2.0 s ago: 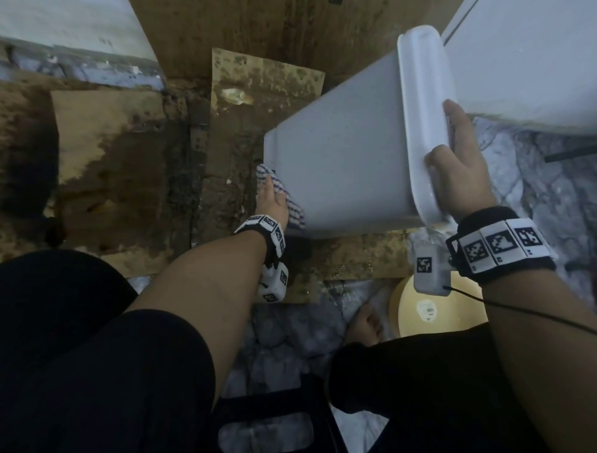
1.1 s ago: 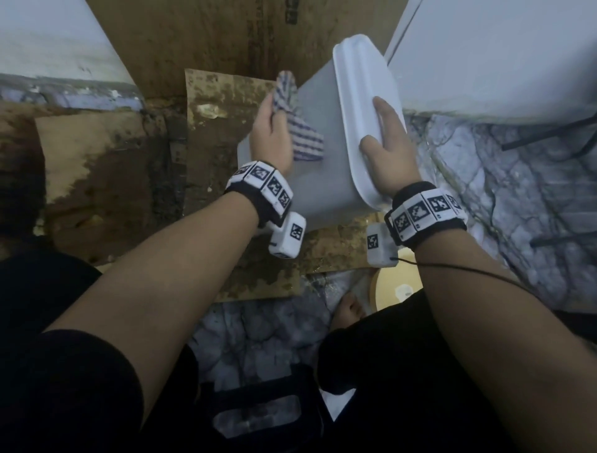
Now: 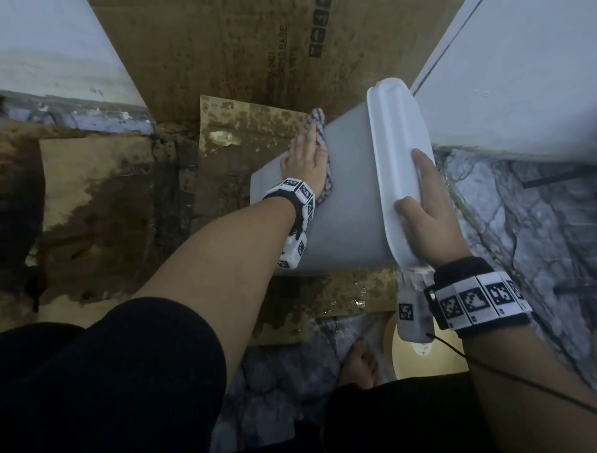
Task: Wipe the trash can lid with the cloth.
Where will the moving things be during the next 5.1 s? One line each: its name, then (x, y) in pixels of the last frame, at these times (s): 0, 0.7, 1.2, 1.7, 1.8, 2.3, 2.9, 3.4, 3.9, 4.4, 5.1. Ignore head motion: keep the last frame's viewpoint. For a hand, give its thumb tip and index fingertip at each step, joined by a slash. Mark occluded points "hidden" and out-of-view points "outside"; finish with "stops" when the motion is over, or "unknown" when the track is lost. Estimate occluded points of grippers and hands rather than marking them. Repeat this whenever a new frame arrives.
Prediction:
white lidded trash can: (353, 187) (345, 187) (342, 188) (328, 200) (326, 200) (290, 212) (281, 202) (280, 161) (282, 139) (284, 132) (285, 142)
checkered cloth: (320, 154) (271, 183) (255, 224) (260, 276) (261, 274) (230, 284) (241, 276) (257, 197) (271, 157) (271, 145) (265, 198)
left hand: (318, 145)/(311, 123) (265, 172)/(257, 160) (254, 217)/(248, 208) (234, 264)/(238, 268) (232, 263)/(239, 265) (196, 274)/(199, 259) (222, 285)/(217, 248) (281, 211)/(228, 168) (294, 153)/(220, 126) (309, 141)/(207, 105) (293, 202)/(218, 169)
right hand: (401, 199)/(416, 152) (401, 201)/(415, 152) (393, 197)/(407, 148) (365, 192)/(383, 143) (345, 190)/(368, 140) (246, 215)/(264, 154) (248, 209)/(253, 155) (245, 117)/(253, 83) (250, 69)/(258, 62) (253, 53)/(258, 51) (256, 47)/(261, 54)

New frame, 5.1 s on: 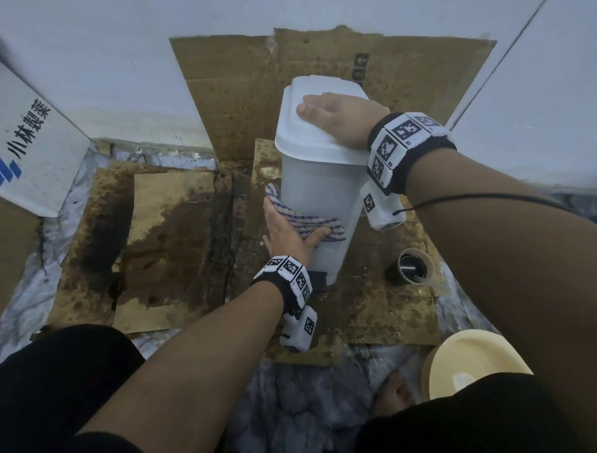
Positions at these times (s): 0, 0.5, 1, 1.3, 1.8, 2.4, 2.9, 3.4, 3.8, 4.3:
white lidded trash can: (323, 173) (322, 174) (320, 174) (315, 174) (308, 174) (294, 170) (292, 169) (295, 168) (294, 170) (299, 176)
checkered cloth: (304, 220) (300, 250) (298, 267) (293, 273) (275, 247) (309, 182) (301, 186) (293, 241) (288, 260) (279, 274)
left hand: (328, 224)/(267, 195) (320, 255)/(265, 231) (315, 269)/(270, 259) (297, 275)/(283, 273) (292, 252)/(262, 241) (354, 174)/(274, 170) (350, 186)/(263, 174) (339, 239)/(259, 232) (331, 264)/(258, 254) (293, 285)/(261, 267)
right hand: (302, 103)/(306, 107) (302, 103)/(305, 107) (295, 107)/(314, 115) (288, 106)/(306, 114) (312, 131)/(322, 111) (295, 123)/(310, 107) (292, 122)/(308, 106) (296, 122)/(311, 106) (299, 124)/(312, 106) (298, 144)/(312, 120)

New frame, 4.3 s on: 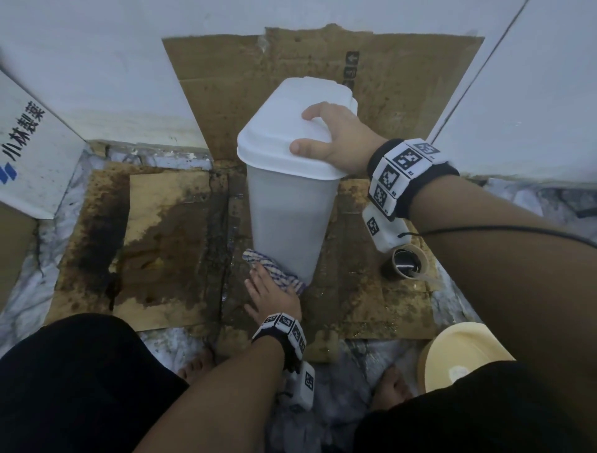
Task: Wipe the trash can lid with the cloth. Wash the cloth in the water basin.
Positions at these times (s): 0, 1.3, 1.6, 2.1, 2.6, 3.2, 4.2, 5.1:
white lidded trash can: (293, 175) (300, 216) (354, 268) stops
checkered cloth: (275, 271) (257, 233) (445, 269) outside (554, 424) (475, 385) (469, 398) (494, 391)
left hand: (288, 281)/(257, 264) (288, 242)/(268, 192) (465, 247)/(499, 231) outside (545, 423)/(523, 394) (461, 386)/(468, 375) (459, 393)/(447, 379) (504, 375)/(482, 388)
right hand: (289, 141)/(303, 118) (324, 273)/(329, 245) (499, 275)/(473, 243) outside outside (484, 414)/(482, 380) (472, 410)/(484, 409) (509, 381)/(494, 388)

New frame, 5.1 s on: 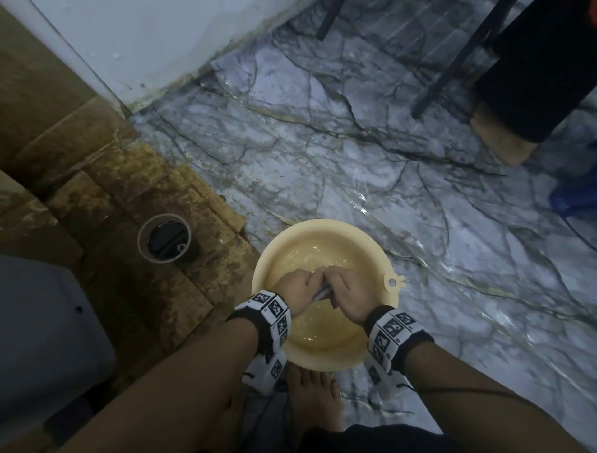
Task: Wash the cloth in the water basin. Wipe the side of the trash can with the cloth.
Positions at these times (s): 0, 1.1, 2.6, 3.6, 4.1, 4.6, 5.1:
checkered cloth: (323, 290) (319, 274) (339, 299) (304, 259) outside outside outside
left hand: (322, 266)/(312, 298) (311, 263)/(310, 278) (328, 257)/(310, 289) (299, 217)/(303, 266) unknown
right hand: (328, 268)/(320, 288) (320, 276)/(319, 248) (327, 254)/(335, 287) (343, 236)/(345, 234) unknown

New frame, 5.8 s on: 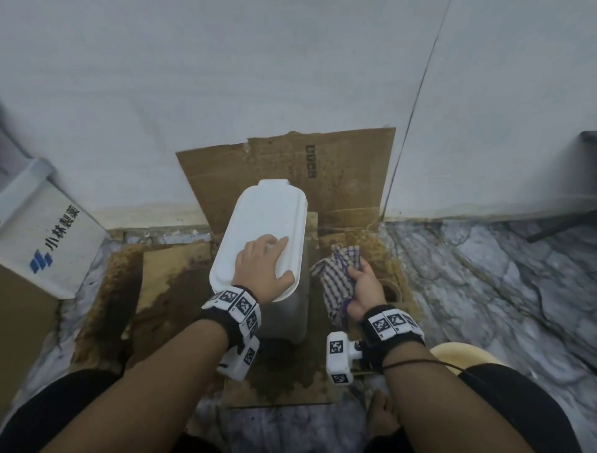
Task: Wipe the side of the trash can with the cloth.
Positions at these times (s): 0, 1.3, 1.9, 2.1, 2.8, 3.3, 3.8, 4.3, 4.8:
white lidded trash can: (266, 257) (228, 252) (231, 252) (230, 253) (230, 253) (226, 252) (225, 256) (226, 257) (231, 257)
checkered cloth: (339, 280) (238, 270) (233, 260) (222, 275) (234, 257) (236, 253) (265, 275) (292, 291) (305, 312)
left hand: (294, 268)/(285, 236) (213, 248)/(207, 224) (211, 245)/(209, 222) (205, 246)/(204, 223) (207, 246)/(204, 223) (204, 248)/(201, 224) (193, 251)/(191, 227) (188, 252)/(187, 227) (197, 249)/(194, 226)
right hand: (349, 270)/(346, 256) (238, 260)/(241, 249) (227, 264)/(225, 248) (220, 284)/(212, 269) (226, 263)/(233, 240) (230, 264)/(231, 244) (258, 284)/(260, 267) (285, 301)/(287, 288) (306, 294)/(304, 296)

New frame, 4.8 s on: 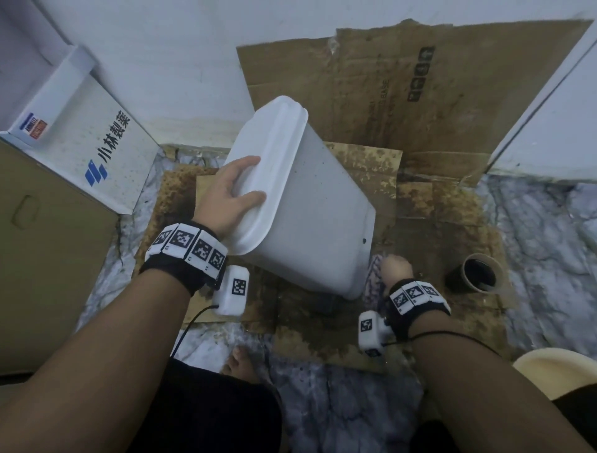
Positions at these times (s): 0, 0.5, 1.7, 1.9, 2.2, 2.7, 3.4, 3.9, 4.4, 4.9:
white lidded trash can: (297, 201) (284, 191) (290, 195) (289, 197) (287, 197) (293, 195) (285, 195) (287, 196) (291, 196) (288, 204)
checkered cloth: (375, 277) (309, 188) (336, 185) (352, 196) (367, 220) (360, 178) (307, 132) (353, 183) (373, 218) (300, 115)
left hand: (265, 192)/(261, 159) (271, 191)/(265, 159) (256, 191)/(251, 158) (252, 191)/(247, 160) (252, 192)/(247, 160) (257, 189)/(249, 151) (259, 192)/(253, 148) (252, 193)/(247, 152) (246, 181)/(249, 149) (259, 176)/(259, 150)
right hand: (381, 258)/(375, 258) (305, 193)/(322, 160) (327, 197)/(339, 174) (340, 208)/(352, 187) (359, 224)/(367, 209) (358, 173)/(363, 156) (310, 147)/(302, 120) (352, 186)/(344, 177) (370, 206)/(372, 214) (299, 111)/(287, 109)

